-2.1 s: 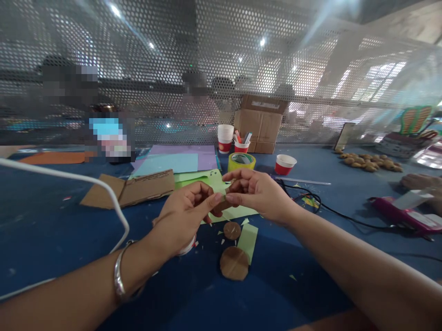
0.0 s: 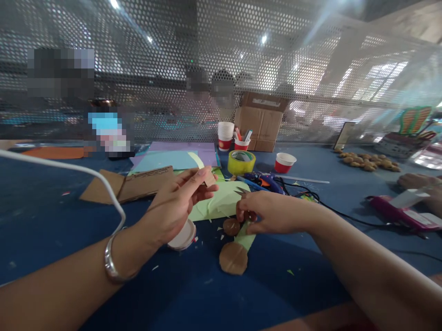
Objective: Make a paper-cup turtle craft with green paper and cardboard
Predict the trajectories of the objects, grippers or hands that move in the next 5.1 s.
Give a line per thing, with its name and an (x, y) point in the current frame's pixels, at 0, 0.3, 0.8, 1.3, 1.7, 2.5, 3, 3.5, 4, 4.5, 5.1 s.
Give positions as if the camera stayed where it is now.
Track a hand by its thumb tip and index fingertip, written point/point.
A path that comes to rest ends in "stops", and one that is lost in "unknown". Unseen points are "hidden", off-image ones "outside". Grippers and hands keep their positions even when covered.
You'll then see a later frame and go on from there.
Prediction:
small cardboard piece with green paper turtle head: (207, 179) (204, 179) (187, 163) (186, 163) (186, 163) (201, 173) (203, 174) (193, 174) stops
narrow green paper strip: hidden (219, 202) (219, 202) (219, 202) (203, 199) (209, 186) (207, 191) (202, 189) (203, 187) (214, 217) (214, 217)
rectangular green paper scrap: (244, 236) (245, 232) (249, 216) (248, 228) stops
left hand: (212, 168)/(211, 175) (210, 167)/(209, 173) (186, 150)/(189, 158) (189, 152)/(190, 158) (183, 155)/(190, 160) (202, 168)/(209, 173) (207, 175)/(208, 175) (198, 171)/(198, 173) stops
right hand: (249, 230)/(241, 224) (256, 216)/(253, 221) (254, 205)/(251, 207) (224, 196)/(221, 197) (202, 205)/(200, 196) (205, 182)/(213, 171) (202, 186)/(213, 172) (191, 195)/(198, 181) (200, 184)/(207, 169) (244, 185)/(245, 181) (272, 182)/(277, 184)

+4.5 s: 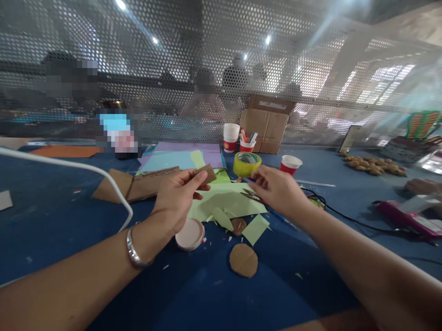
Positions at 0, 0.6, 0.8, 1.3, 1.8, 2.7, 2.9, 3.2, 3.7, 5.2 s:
small cardboard piece with green paper turtle head: (207, 174) (207, 175) (207, 175) (218, 177) stops
blue hot glue gun: (277, 184) (276, 181) (293, 174) (314, 136) (291, 148) (264, 175) (262, 179) (261, 180) (261, 178) (260, 183)
left hand: (210, 171)/(208, 174) (211, 173)/(211, 176) (212, 172)/(209, 175) (217, 174)/(219, 176) (214, 173)/(219, 176) (218, 174)/(221, 177) (217, 174)/(220, 176) (220, 174)/(222, 178) (220, 176)/(225, 176) (217, 173)/(220, 178)
right hand: (252, 186)/(253, 183) (279, 185)/(284, 187) (283, 174)/(290, 175) (308, 148)/(306, 147) (288, 169)/(285, 166) (254, 190)/(282, 204) (253, 193)/(281, 203) (252, 193)/(274, 203) (253, 192)/(268, 201) (256, 192)/(261, 196)

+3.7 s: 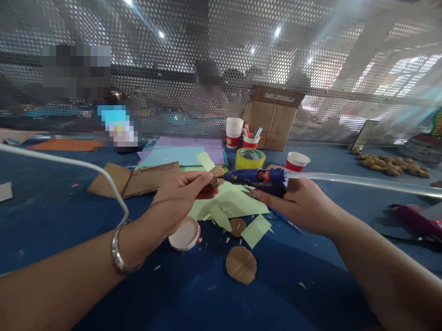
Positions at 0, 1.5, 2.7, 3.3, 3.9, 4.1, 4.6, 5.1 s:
small cardboard piece with green paper turtle head: (215, 174) (214, 173) (215, 174) (215, 174) (207, 164) (209, 167) stops
blue hot glue gun: (262, 177) (261, 182) (263, 181) (265, 177) (273, 162) (269, 170) (268, 178) (267, 188)
left hand: (217, 173)/(223, 173) (214, 170)/(218, 175) (215, 171)/(218, 176) (216, 172)/(221, 178) (204, 162)/(206, 167) (207, 165)/(207, 169) (210, 166)/(210, 171) (210, 167)/(210, 171)
right hand: (253, 192)/(270, 202) (256, 192)/(263, 196) (259, 191)/(264, 197) (258, 191)/(275, 202) (265, 169)/(272, 182) (263, 174)/(274, 190) (243, 192)/(252, 196) (218, 224)/(224, 218)

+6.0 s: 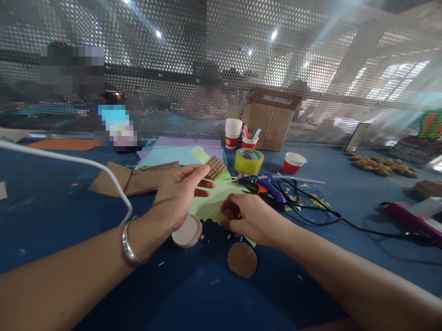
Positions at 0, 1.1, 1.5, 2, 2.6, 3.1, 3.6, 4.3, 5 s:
small cardboard piece with green paper turtle head: (214, 168) (219, 171) (221, 173) (222, 172) (223, 173) (222, 174) (224, 177) (226, 179) (227, 184)
narrow green paper strip: (224, 217) (229, 182) (230, 180) (230, 181) (230, 181) (230, 184) (232, 189) (232, 193) (241, 193)
left hand: (214, 166)/(213, 170) (219, 169)/(221, 175) (223, 172)/(225, 176) (224, 172)/(225, 177) (228, 174)/(225, 180) (227, 175)/(222, 181) (229, 179)/(222, 186) (232, 186)/(223, 190) (234, 187)/(230, 185)
right hand: (227, 224)/(226, 216) (234, 186)/(239, 182) (235, 183)/(240, 180) (234, 182)/(240, 179) (233, 184)/(239, 180) (233, 186)/(237, 179) (230, 189)/(234, 182) (231, 188)/(236, 193) (240, 178)/(232, 185)

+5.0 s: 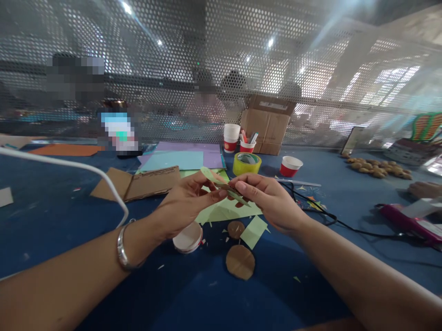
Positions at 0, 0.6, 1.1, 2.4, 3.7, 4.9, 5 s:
small cardboard piece with green paper turtle head: (224, 188) (237, 185) (225, 189) (233, 188) (217, 206) (220, 201) (220, 201)
narrow green paper strip: (238, 197) (252, 189) (243, 192) (245, 198) (234, 212) (235, 208) (236, 209)
cut-down paper cup base: (188, 237) (188, 237) (188, 237) (188, 237) (200, 212) stops
left hand: (231, 191)/(227, 189) (227, 196)/(233, 198) (226, 190)/(228, 188) (192, 249)/(196, 207) (222, 224)/(209, 196) (221, 204)/(221, 189) (221, 204)/(220, 192)
right hand: (236, 183)/(230, 189) (232, 197)/(236, 179) (233, 193)/(232, 177) (227, 198)/(231, 182) (212, 216)/(213, 196) (221, 210)/(216, 190) (220, 210)/(217, 190)

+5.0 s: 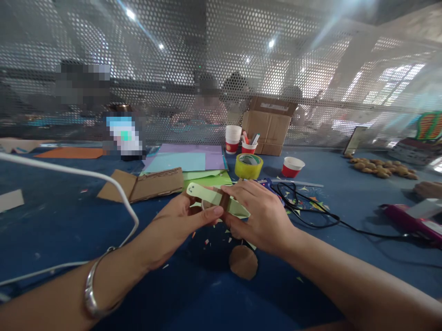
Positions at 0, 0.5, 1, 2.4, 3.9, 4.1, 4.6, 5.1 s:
small cardboard piece with green paper turtle head: (223, 201) (219, 202) (220, 202) (198, 191) (212, 196) (218, 197) (216, 205) (215, 216)
narrow green paper strip: (238, 209) (235, 211) (234, 210) (202, 214) (227, 205) (233, 208) (231, 214) (229, 223)
cut-down paper cup base: (204, 210) (202, 210) (200, 209) (200, 230) (200, 230) (200, 230) (199, 229) (200, 220)
scissors: hidden hidden hidden (260, 199) (244, 221) hidden hidden hidden
left hand: (224, 204)/(223, 192) (221, 200)/(219, 190) (222, 199)/(219, 188) (205, 189)/(204, 191) (211, 192)/(209, 201) (217, 197)/(214, 207) (192, 238)/(198, 206) (218, 232)/(207, 209)
right hand: (223, 210)/(220, 191) (216, 213)/(217, 193) (216, 211)/(217, 190) (262, 193)/(266, 200) (226, 204)/(235, 193) (215, 213)/(223, 193) (213, 216)/(216, 201) (211, 226)/(218, 217)

